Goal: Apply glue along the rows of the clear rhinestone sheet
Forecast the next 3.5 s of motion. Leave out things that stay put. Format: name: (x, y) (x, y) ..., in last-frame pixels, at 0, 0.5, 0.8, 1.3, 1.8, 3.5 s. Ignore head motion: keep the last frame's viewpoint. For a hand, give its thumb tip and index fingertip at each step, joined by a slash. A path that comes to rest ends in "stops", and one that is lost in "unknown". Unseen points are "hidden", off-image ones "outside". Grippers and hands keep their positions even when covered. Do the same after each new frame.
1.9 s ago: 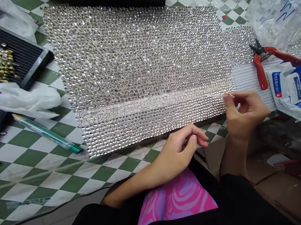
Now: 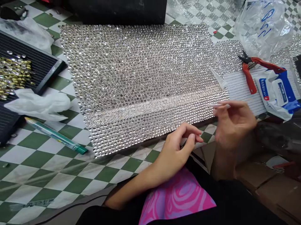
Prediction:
clear plastic glue cone: (221, 105) (190, 130) (185, 128) (186, 127) (159, 133) (36, 86)
clear plastic glue cone: (220, 80) (220, 80) (220, 80) (219, 78) (278, 74) (248, 65)
left hand: (197, 134)/(201, 135) (186, 123)/(184, 128) (185, 122)/(181, 128) (187, 121)/(183, 129) (163, 129)/(160, 137) (54, 91)/(58, 93)
right hand: (218, 107)/(219, 105) (192, 133)/(202, 107) (224, 85)/(230, 75) (218, 84)/(224, 77) (261, 86)/(270, 76) (243, 69)/(256, 61)

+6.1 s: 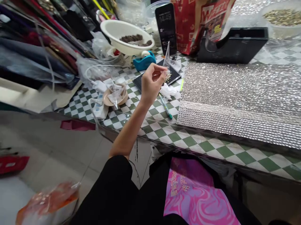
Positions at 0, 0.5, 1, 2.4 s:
clear plastic glue cone: (167, 61) (174, 79) (219, 109) outside
left hand: (164, 73)/(164, 73) (173, 93)/(174, 89) (217, 117)/(213, 109) outside/(298, 159)

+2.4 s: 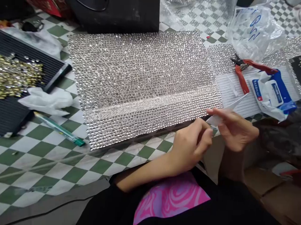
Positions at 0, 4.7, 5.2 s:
clear plastic glue cone: (221, 115) (206, 111) (208, 110)
left hand: (215, 132)/(211, 137) (205, 114)/(211, 122) (206, 113)/(211, 122)

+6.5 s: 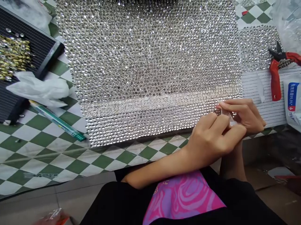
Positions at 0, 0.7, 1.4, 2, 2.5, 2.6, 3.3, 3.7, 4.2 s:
left hand: (231, 127)/(233, 134) (227, 132)/(228, 133) (227, 133)/(228, 124) (229, 130)/(235, 128) (233, 129)/(236, 127) (231, 127)/(236, 127) (232, 127)/(236, 127) (235, 127)/(236, 128) (236, 128)/(236, 128)
right hand: (220, 104)/(220, 104) (223, 109)/(226, 104) (218, 108)/(237, 102) (220, 110)/(224, 106) (220, 107)/(225, 106) (219, 106)/(224, 106) (222, 105)/(225, 106) (223, 104)/(226, 107) (225, 104)/(227, 108)

